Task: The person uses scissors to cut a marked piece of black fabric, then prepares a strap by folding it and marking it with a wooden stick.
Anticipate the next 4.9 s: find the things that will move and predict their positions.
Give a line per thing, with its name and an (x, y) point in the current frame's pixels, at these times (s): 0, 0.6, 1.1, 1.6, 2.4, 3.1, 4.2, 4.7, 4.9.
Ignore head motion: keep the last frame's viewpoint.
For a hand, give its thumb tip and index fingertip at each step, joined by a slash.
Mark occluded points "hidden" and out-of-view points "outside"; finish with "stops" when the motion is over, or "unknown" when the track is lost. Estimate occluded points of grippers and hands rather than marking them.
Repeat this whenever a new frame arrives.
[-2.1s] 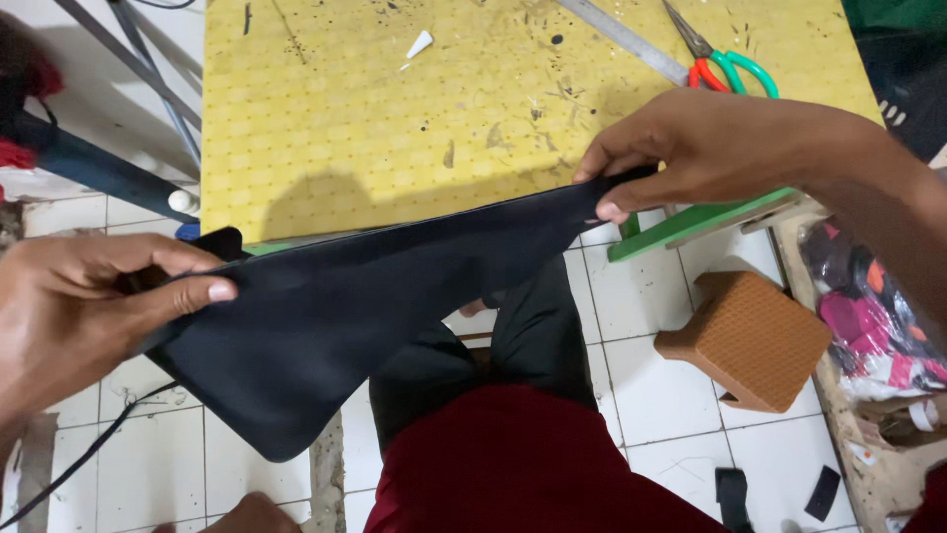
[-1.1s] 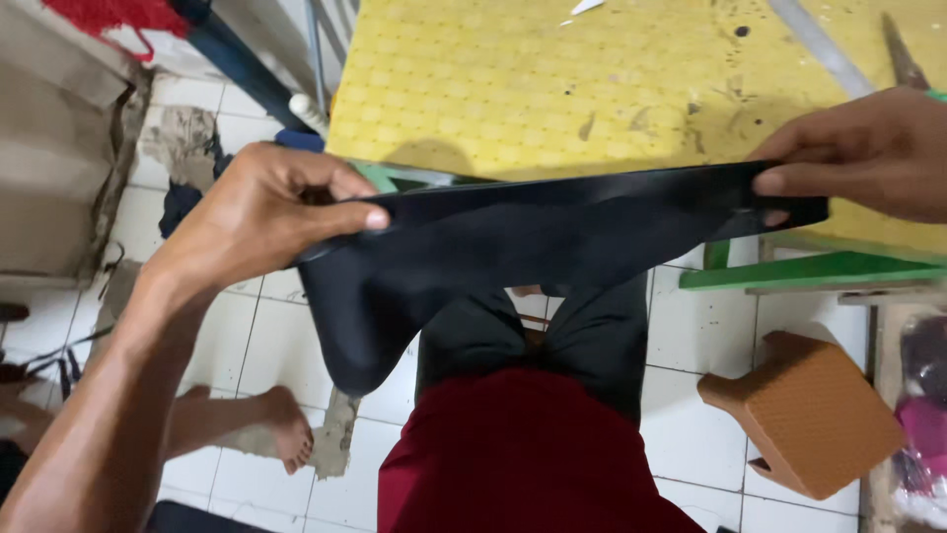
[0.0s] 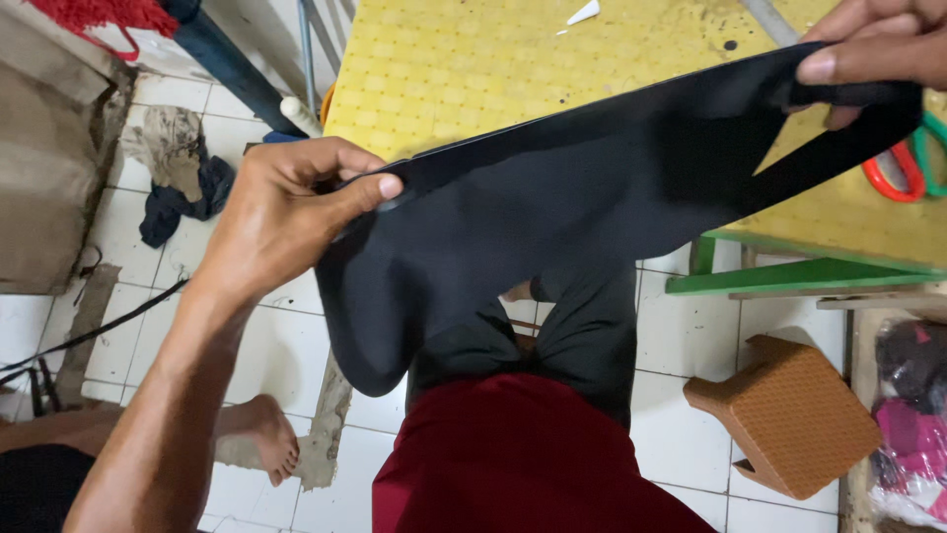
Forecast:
black fabric piece with edge strap: (547, 207) (542, 215) (546, 203) (556, 232) (597, 236) (584, 258) (570, 263) stops
left hand: (397, 182)/(395, 185) (424, 150)/(414, 160) (470, 135)/(447, 101) (738, 148)/(716, 134) (739, 168)/(745, 158) (701, 219)/(711, 214) (679, 228)/(690, 225) (666, 232)/(679, 229) (658, 238)/(670, 236)
right hand: (810, 73)/(791, 58) (740, 102)/(733, 124) (742, 115)/(736, 130) (738, 136)/(729, 152) (773, 219)/(754, 218) (709, 252)/(700, 208) (689, 252)/(678, 222) (685, 252)/(669, 231) (676, 255)/(664, 240)

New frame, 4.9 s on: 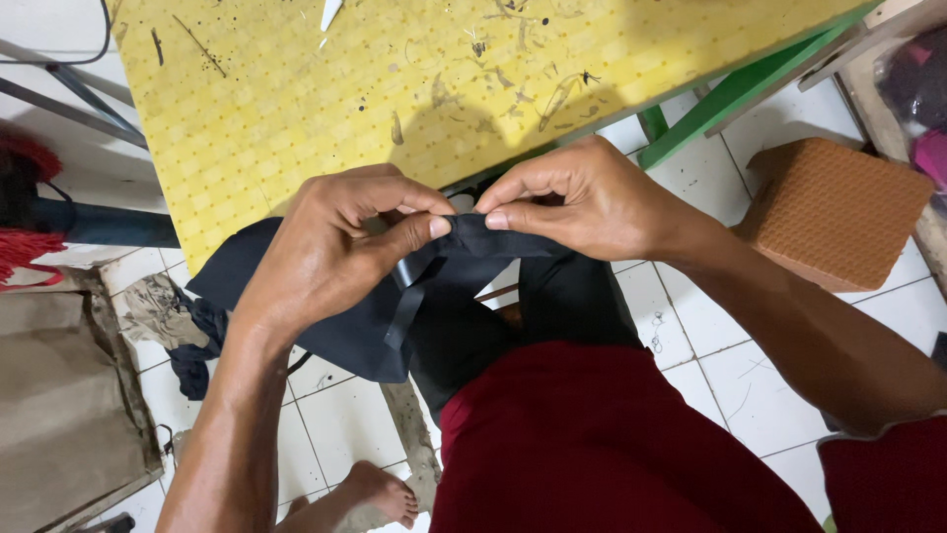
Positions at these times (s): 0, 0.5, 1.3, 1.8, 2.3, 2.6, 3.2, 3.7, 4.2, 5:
black fabric piece with edge strap: (382, 308) (374, 316) (370, 320) (367, 328) (277, 274) (273, 277) (394, 261) (375, 274) stops
left hand: (447, 229)/(460, 217) (439, 237)/(450, 225) (443, 234)/(453, 227) (442, 240)/(451, 234) (464, 255)/(449, 235) (448, 253)/(453, 247) (407, 301)/(411, 296) (392, 313)/(396, 302) (389, 326)/(396, 313) (395, 330)/(405, 316)
right hand: (490, 222)/(475, 213) (476, 224)/(466, 219) (476, 230)/(463, 214) (470, 228)/(462, 229) (468, 226)/(463, 231) (471, 243)/(459, 232) (475, 295)/(448, 271) (451, 313)/(416, 278) (432, 314)/(411, 295) (436, 315)/(414, 297)

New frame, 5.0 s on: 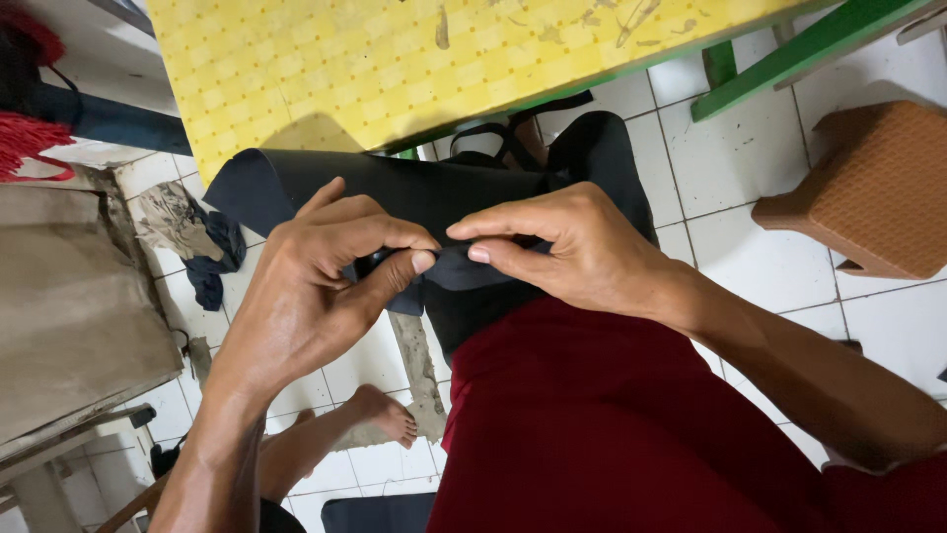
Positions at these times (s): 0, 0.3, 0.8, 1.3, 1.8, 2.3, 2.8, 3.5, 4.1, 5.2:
black fabric piece with edge strap: (414, 200) (412, 200) (411, 199) (417, 193) (411, 188) (412, 251) (372, 252) (238, 216) (211, 145) (280, 295)
left hand: (431, 264)/(443, 250) (432, 263)/(440, 252) (431, 262)/(440, 252) (417, 256)/(427, 249) (436, 255)/(434, 244) (369, 274)/(371, 271) (209, 244)/(211, 234) unknown
right hand: (475, 253)/(452, 229) (468, 250)/(454, 241) (465, 246)/(460, 246) (460, 241)/(452, 240) (481, 241)/(457, 207) (499, 269)/(462, 214) (509, 252)/(450, 224) (481, 99)/(444, 39) outside (390, 215)/(363, 213)

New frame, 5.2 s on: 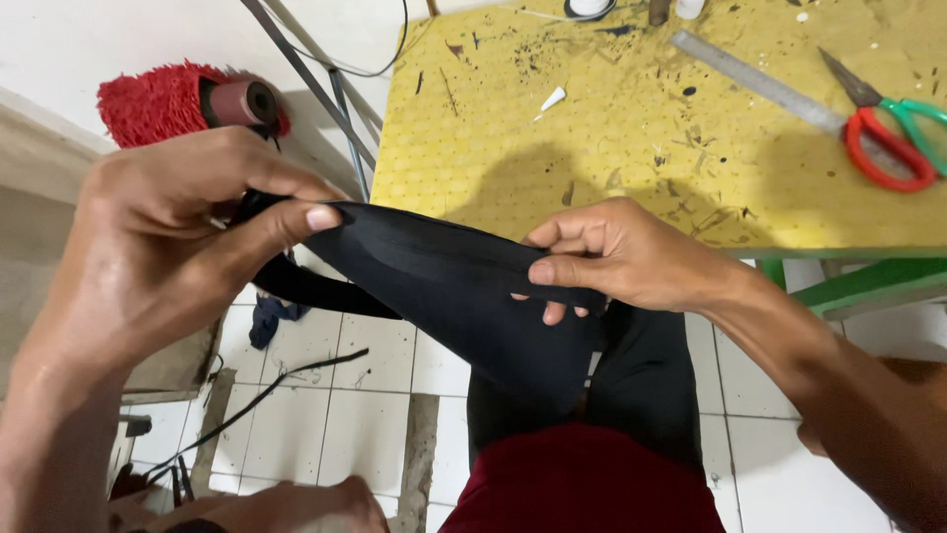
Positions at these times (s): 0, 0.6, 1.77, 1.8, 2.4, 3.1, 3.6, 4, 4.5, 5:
black fabric piece with edge strap: (473, 296) (455, 306) (492, 319) (494, 319) (513, 321) (522, 324) (526, 327) (542, 316) (551, 317) (521, 321)
left hand: (337, 228)/(339, 200) (369, 300)/(364, 297) (429, 326)/(430, 325) (429, 327)/(429, 327) (441, 348)/(444, 343) (446, 358)/(447, 355) (438, 394)/(438, 391) (524, 391)/(506, 351) (536, 364)/(524, 369) (476, 366)/(482, 356)
right hand: (533, 280)/(510, 277) (560, 294)/(548, 278) (584, 322)/(573, 308) (583, 325)/(573, 311) (584, 348)/(577, 342) (584, 355)/(578, 348) (559, 364)/(556, 358) (550, 372)/(549, 368) (560, 368)/(551, 347) (598, 372)/(573, 329)

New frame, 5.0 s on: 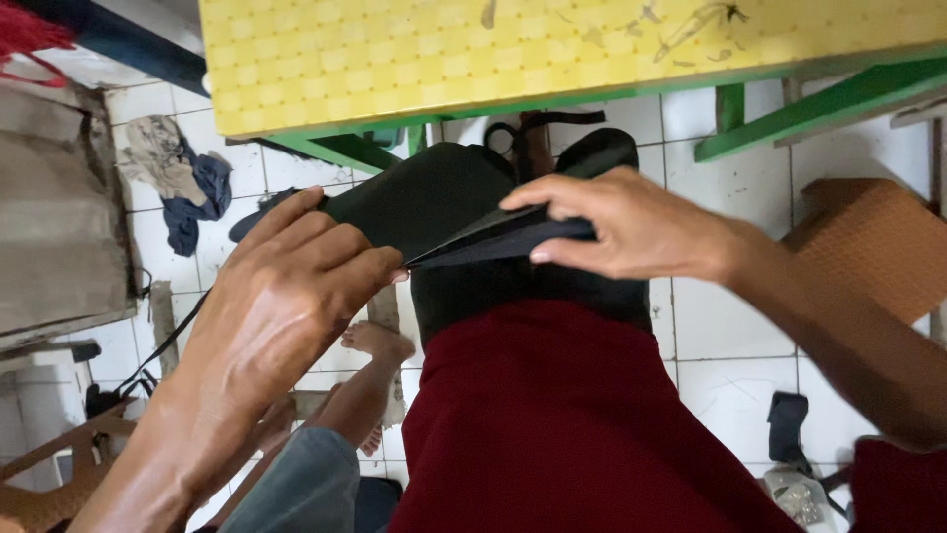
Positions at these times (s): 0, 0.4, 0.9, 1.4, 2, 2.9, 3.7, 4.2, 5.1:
black fabric piece with edge strap: (436, 207) (440, 208) (439, 202) (424, 202) (442, 206) (461, 198) stops
left hand: (383, 276)/(388, 263) (378, 288)/(373, 277) (363, 277)/(365, 261) (361, 287)/(363, 278) (403, 293)/(401, 293) (509, 249)/(515, 248) (504, 249)/(508, 247) (497, 253)/(497, 262) (524, 248)/(534, 247)
right hand: (541, 258)/(508, 208) (559, 221)/(541, 184) (557, 199)/(529, 173) (524, 197)/(506, 185) (510, 220)/(512, 223) (559, 246)/(557, 230) (566, 217)/(557, 206) (553, 217)/(548, 216) (557, 238)/(540, 231)

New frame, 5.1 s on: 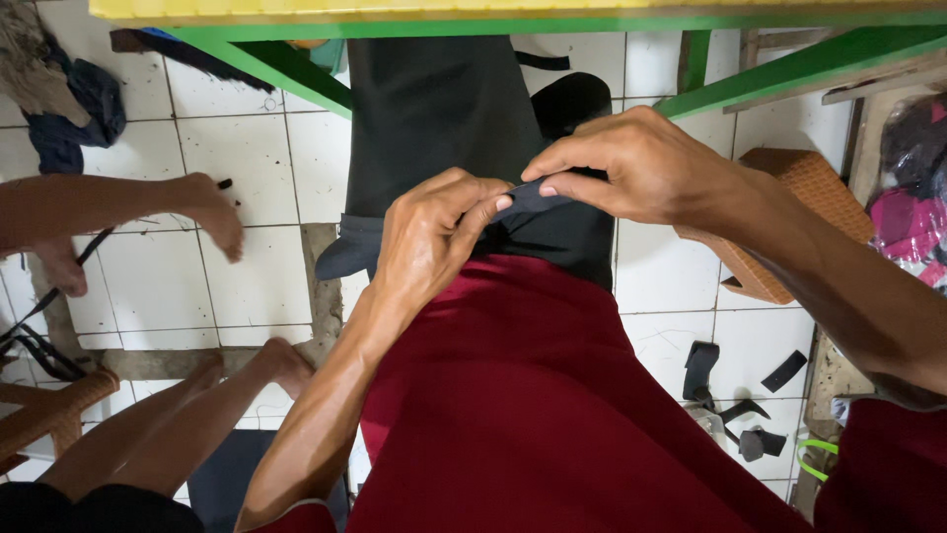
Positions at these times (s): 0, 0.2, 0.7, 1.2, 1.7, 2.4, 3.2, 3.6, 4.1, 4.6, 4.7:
black fabric piece with edge strap: (441, 126) (444, 128) (440, 133) (445, 133) (446, 139) (451, 139) (452, 136) (440, 147) (431, 145) stops
left hand: (507, 196)/(517, 196) (507, 197)/(523, 197) (514, 201)/(525, 194) (509, 219)/(524, 216) (502, 227)/(513, 226) (504, 226)/(514, 222) (511, 228)/(517, 222) (457, 250)/(468, 256) (434, 262)/(439, 259) (428, 270)/(433, 270) (426, 273)/(431, 272)
right hand: (543, 187)/(524, 178) (545, 184)/(527, 178) (542, 189)/(532, 187) (556, 208)/(529, 199) (535, 215)/(517, 212) (532, 216)/(516, 215) (531, 217)/(516, 216) (509, 229)/(469, 205) (489, 228)/(448, 204) (478, 225)/(446, 209) (474, 223)/(448, 212)

